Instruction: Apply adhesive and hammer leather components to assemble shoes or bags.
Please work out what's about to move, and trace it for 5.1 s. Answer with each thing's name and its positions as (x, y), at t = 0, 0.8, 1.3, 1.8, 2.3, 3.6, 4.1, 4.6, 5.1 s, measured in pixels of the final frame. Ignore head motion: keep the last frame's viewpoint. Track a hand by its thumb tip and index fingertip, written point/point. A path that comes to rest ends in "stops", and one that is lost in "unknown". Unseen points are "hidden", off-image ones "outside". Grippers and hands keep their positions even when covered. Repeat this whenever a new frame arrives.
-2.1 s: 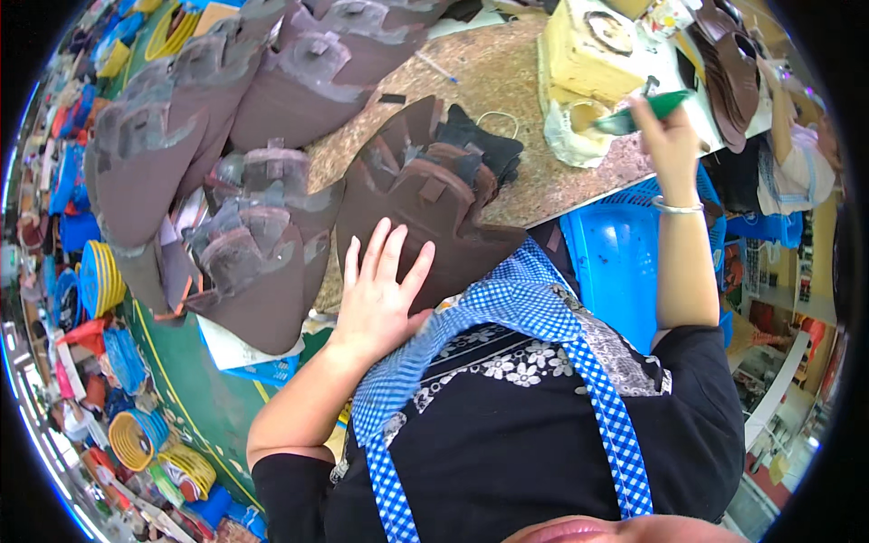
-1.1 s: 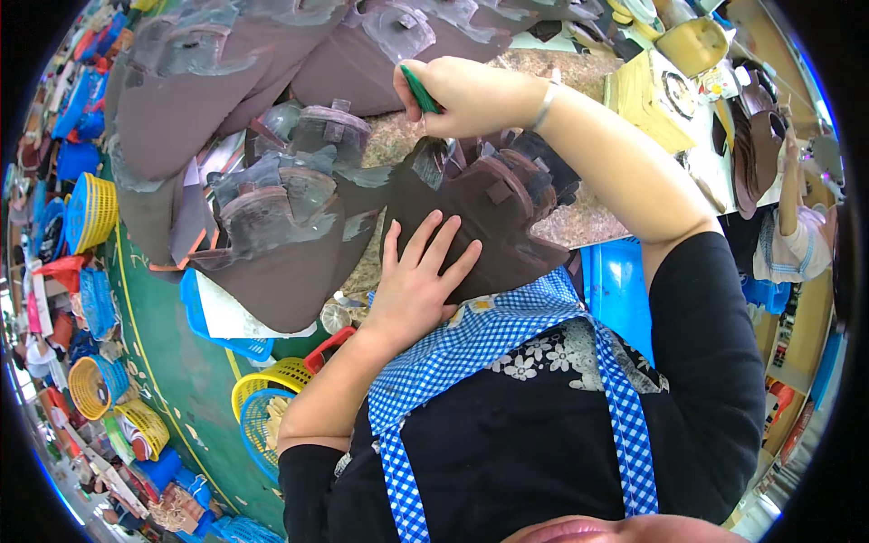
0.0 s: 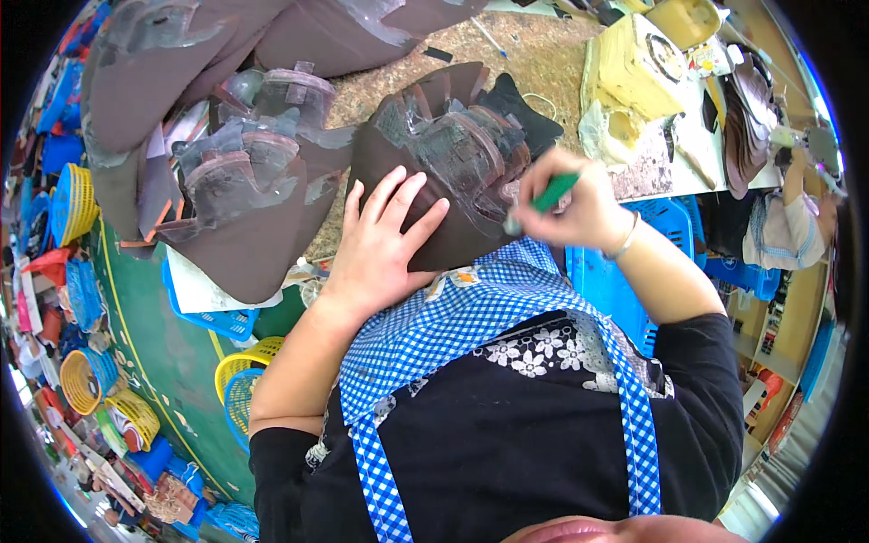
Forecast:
green glue brush: (547, 197) (515, 94) (529, 185) (493, 95) (546, 176) (682, 140) (426, 66) (452, 89) (507, 126)
brown leather shoe upper: (437, 183) (443, 173) (432, 188) (435, 183) (326, 138) (130, 113) stops
brown leather shoe upper: hidden hidden hidden hidden (433, 179) (448, 169) (446, 175) (445, 173) (445, 168)
left hand: (429, 271)/(447, 206) (430, 270)/(448, 206) (403, 274)/(426, 217) (412, 272)/(426, 219) (296, 223)/(306, 128) (429, 272)/(456, 211) (434, 260)/(440, 208) (428, 259)/(442, 209) (445, 259)/(443, 201)
right hand: (509, 207)/(534, 182) (491, 109)/(510, 90) (542, 179)/(515, 145) (461, 105)/(478, 96) (553, 160)/(550, 151) (664, 122)/(667, 133) (436, 78)/(420, 65) (454, 112)/(454, 90) (475, 138)/(509, 111)

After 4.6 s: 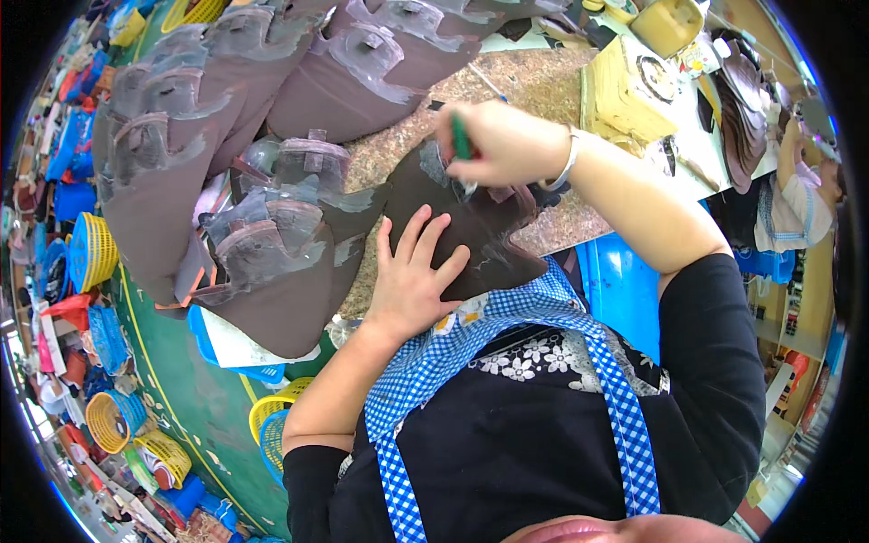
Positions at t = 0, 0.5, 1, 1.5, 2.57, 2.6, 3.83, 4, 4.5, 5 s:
green glue brush: (460, 145) (515, 175) (584, 194) (527, 143) (613, 196) (617, 195) (432, 82) (429, 113) (522, 158) (541, 247)
brown leather shoe upper: (462, 221) (461, 217) (458, 219) (462, 211) (242, 130) (245, 115) (256, 130) stops
left hand: (454, 302)/(463, 257) (470, 301)/(462, 249) (463, 298)/(463, 247) (464, 300)/(467, 248) (261, 215)/(256, 140) (259, 192)/(261, 122) (453, 302)/(472, 249) (454, 301)/(474, 249) (450, 298)/(472, 247) (448, 296)/(473, 245)
right hand: (465, 168)/(462, 145) (487, 191)/(515, 158) (550, 216)/(569, 195) (506, 156)/(533, 138) (580, 190)/(590, 190) (584, 190)/(595, 190) (424, 97)/(416, 81) (433, 123)/(418, 106) (496, 178)/(524, 155) (514, 252)/(537, 230)

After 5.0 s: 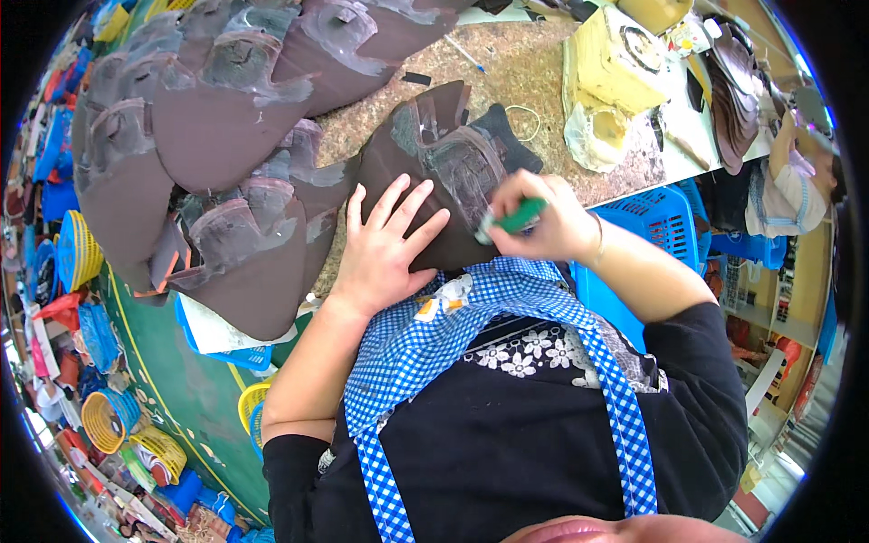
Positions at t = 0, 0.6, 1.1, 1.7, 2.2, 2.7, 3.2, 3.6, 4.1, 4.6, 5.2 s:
green glue brush: (516, 217) (519, 129) (591, 185) (502, 248) (652, 135) (631, 151) (536, 204) (554, 162) (425, 80) (450, 106) (509, 112)
brown leather shoe upper: (432, 183) (437, 185) (432, 181) (347, 67) (166, 48) stops
left hand: (423, 273)/(446, 218) (421, 275)/(443, 219) (422, 273)/(444, 215) (312, 95)/(320, 72) (229, 68)/(211, 20) (432, 270)/(450, 210) (388, 221)/(416, 174) (404, 234)/(441, 200) (416, 249)/(447, 209) (419, 248)/(447, 211) (419, 240)/(445, 205)
right hand: (488, 223)/(511, 200) (498, 133)/(524, 123) (570, 181)/(587, 174) (527, 242)/(504, 212) (641, 124)/(652, 128) (630, 119)/(635, 120) (538, 208)/(505, 178) (550, 170)/(546, 152) (425, 88)/(413, 64) (433, 125)/(454, 97) (472, 125)/(515, 120)

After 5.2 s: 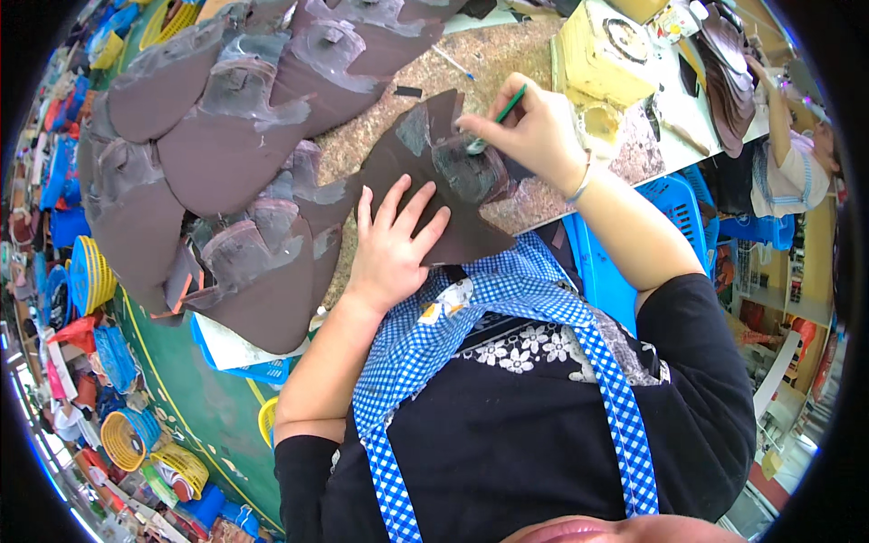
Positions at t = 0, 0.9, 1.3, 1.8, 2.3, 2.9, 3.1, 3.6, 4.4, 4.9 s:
green glue brush: (500, 117) (513, 116) (544, 114) (500, 89) (639, 77) (617, 122) (660, 133) (531, 199) (524, 208) (429, 137)
brown leather shoe upper: (434, 187) (436, 186) (437, 181) (434, 178) (268, 11) (120, 121) stops
brown leather shoe upper: hidden hidden hidden hidden (441, 180) (441, 180) (432, 175) (434, 189) (416, 237) (423, 238)
left hand: (423, 249)/(445, 213) (417, 251)/(446, 214) (413, 252)/(445, 214) (411, 250)/(440, 211) (195, 100)/(221, 13) (400, 236)/(419, 170) (434, 269)/(446, 209) (435, 272)/(435, 204) (376, 281)/(389, 237) (397, 282)/(400, 246)
right hand: (464, 133)/(506, 124) (483, 120)/(515, 113) (515, 119)/(540, 118) (467, 98)/(498, 84) (642, 71)/(644, 74) (603, 112)/(621, 114) (642, 115)/(651, 125) (550, 199)/(530, 170) (554, 218)/(520, 171) (439, 156)/(466, 137)

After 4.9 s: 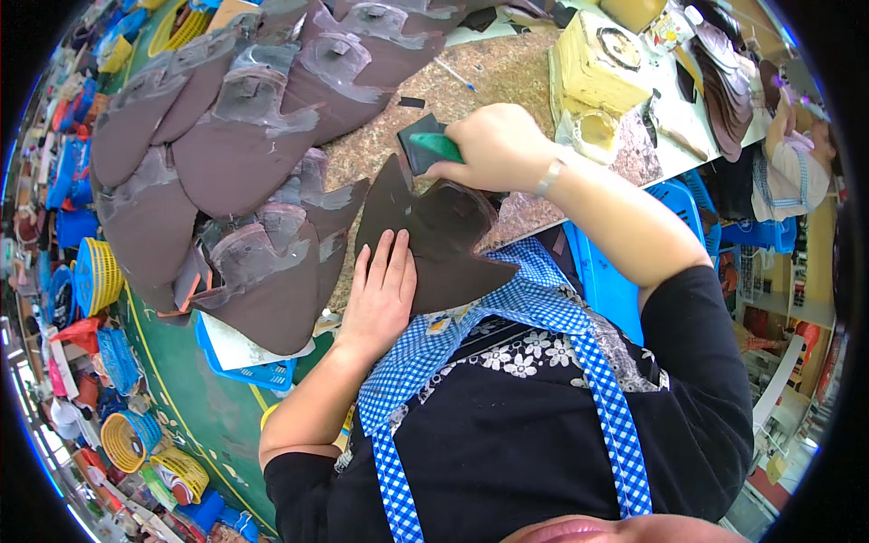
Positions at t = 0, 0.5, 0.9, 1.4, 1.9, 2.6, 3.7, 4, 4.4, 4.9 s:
green glue brush: (434, 145) (500, 61) (430, 114) (388, 118) (460, 148) (531, 158) (508, 200) (509, 209) (479, 149) (562, 115)
brown leather shoe upper: (428, 244) (429, 236) (427, 230) (430, 231) (422, 231) (419, 222) (410, 252) (409, 255) (408, 250) (396, 180)
black leather scrap: (418, 138) (418, 138) (418, 138) (418, 138) (418, 138) (418, 138) (418, 138) (418, 138) (418, 138) (453, 125)
left hand: (402, 287)/(406, 251) (409, 276)/(424, 248) (403, 295)/(438, 258) (421, 286)/(442, 257) (417, 288)/(438, 256) (418, 282)/(432, 244) (392, 297)/(410, 264) (404, 302)/(411, 271) (395, 302)/(413, 268) (348, 210)/(342, 188)
right hand: (444, 164)/(470, 146) (487, 81)/(507, 70) (408, 136)/(405, 111) (381, 160)/(367, 142) (428, 182)/(460, 154) (493, 186)/(511, 173) (508, 191)/(486, 175) (510, 206)/(496, 188) (452, 158)/(451, 148) (525, 119)/(533, 104)

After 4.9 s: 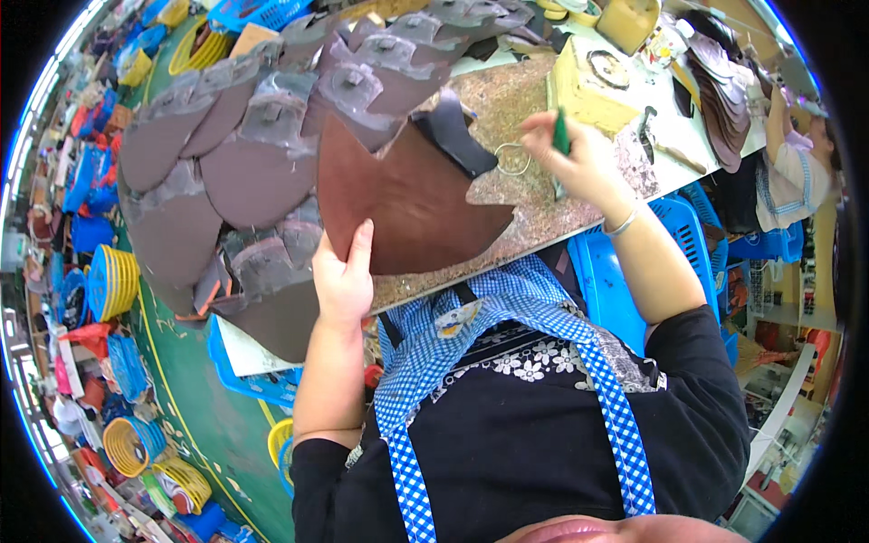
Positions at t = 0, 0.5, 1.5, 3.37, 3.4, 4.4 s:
green glue brush: (559, 138) (554, 139) (540, 95) (593, 90) stops
brown leather shoe upper: (407, 201) (416, 206) (419, 218) (156, 149) stops
black leather scrap: (459, 154) (487, 139) hidden hidden hidden hidden
brown leather shoe upper: hidden hidden hidden (519, 17) (519, 17) outside
left hand: (363, 226)/(358, 206) (369, 228)/(363, 209) (380, 219)/(378, 209) (360, 190)/(369, 181) (373, 197)/(381, 186) (360, 176)/(379, 177)
right hand: (522, 143)/(531, 128) (517, 131)/(532, 131) (534, 73)/(533, 81) (586, 13)/(591, 4) (570, 17)/(576, 6) outside

